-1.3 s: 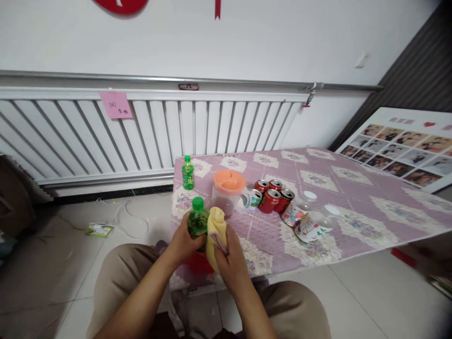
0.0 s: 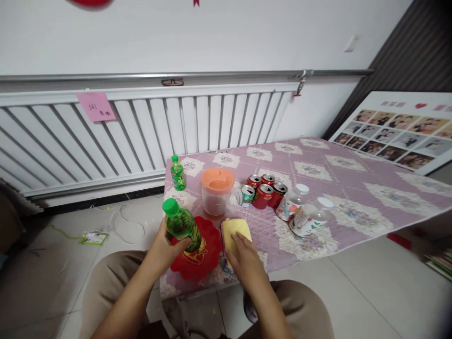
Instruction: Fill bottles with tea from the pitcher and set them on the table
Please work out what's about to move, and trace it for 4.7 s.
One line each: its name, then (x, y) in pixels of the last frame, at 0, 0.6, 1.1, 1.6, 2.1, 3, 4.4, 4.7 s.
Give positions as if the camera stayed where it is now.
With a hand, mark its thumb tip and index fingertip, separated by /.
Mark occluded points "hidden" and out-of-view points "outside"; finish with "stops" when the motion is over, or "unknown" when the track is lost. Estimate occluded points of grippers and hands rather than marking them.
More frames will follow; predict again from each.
green plastic bottle: (182, 225) (215, 229) (276, 213) (278, 210) (277, 204) stops
left hand: (190, 236)/(179, 216) (219, 242)/(209, 220) (238, 254)/(237, 234) (234, 254)/(234, 240) (233, 255)/(233, 241) (230, 253)/(232, 239) (186, 173)/(175, 163) (185, 170)/(175, 162)
right hand: (229, 248)/(230, 234) (219, 259)/(218, 224) (262, 227)/(270, 219) (265, 221)/(278, 215) (268, 231)/(270, 233) (269, 227)/(271, 227) unknown

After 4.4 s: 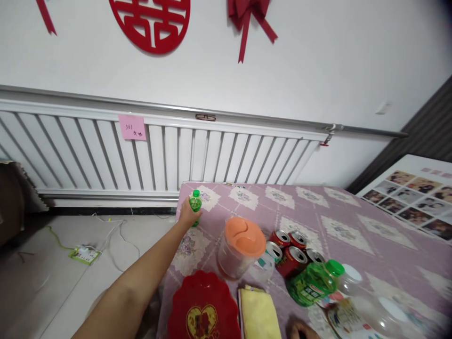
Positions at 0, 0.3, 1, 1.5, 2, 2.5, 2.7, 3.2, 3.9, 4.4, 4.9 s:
green plastic bottle: (195, 208) (195, 210) (198, 300) (205, 309) stops
green bottle cap: (196, 193) (196, 192) (198, 279) (211, 292) (208, 297) (207, 296) (207, 296) (208, 296) (209, 296) (221, 293) (277, 327)
left hand: (202, 211)/(191, 196) (201, 209)/(192, 197) (203, 316)/(194, 270) (209, 326)/(204, 280) (209, 329)/(204, 281) (208, 327)/(204, 280) (209, 329)/(204, 280) (208, 329)/(204, 281) (210, 328)/(204, 280) (207, 327)/(202, 281) (208, 324)/(199, 280)

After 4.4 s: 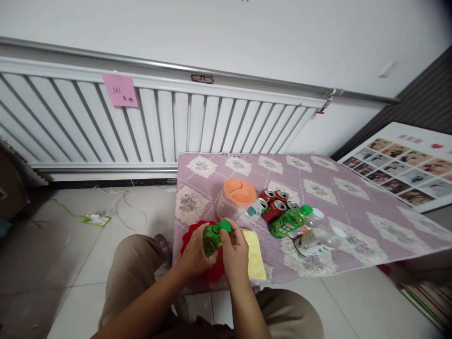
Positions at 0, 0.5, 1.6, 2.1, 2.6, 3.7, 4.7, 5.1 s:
clear pitcher with orange lid: (236, 200) (236, 200) (236, 200) (236, 200) (236, 200) (265, 217) (252, 222) (247, 222)
green bottle cap: (225, 226) (262, 248) (266, 261) stops
right hand: (222, 228)/(222, 220) (258, 248)/(258, 240) (267, 265)/(266, 256) (271, 250)/(273, 243) (260, 206)/(253, 212) (291, 198)/(295, 208) (270, 207)/(281, 214) (263, 205)/(275, 211)

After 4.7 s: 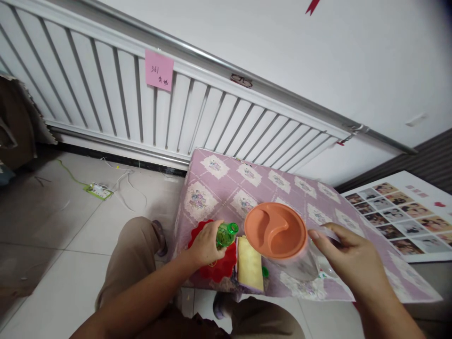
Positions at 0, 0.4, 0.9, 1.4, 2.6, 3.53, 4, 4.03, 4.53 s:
right hand: (308, 230)/(315, 239) (302, 227)/(310, 235) (294, 223)/(305, 233) (294, 222)/(308, 233) (294, 220)/(308, 230) (297, 222)/(311, 231) (297, 221)/(309, 230) stops

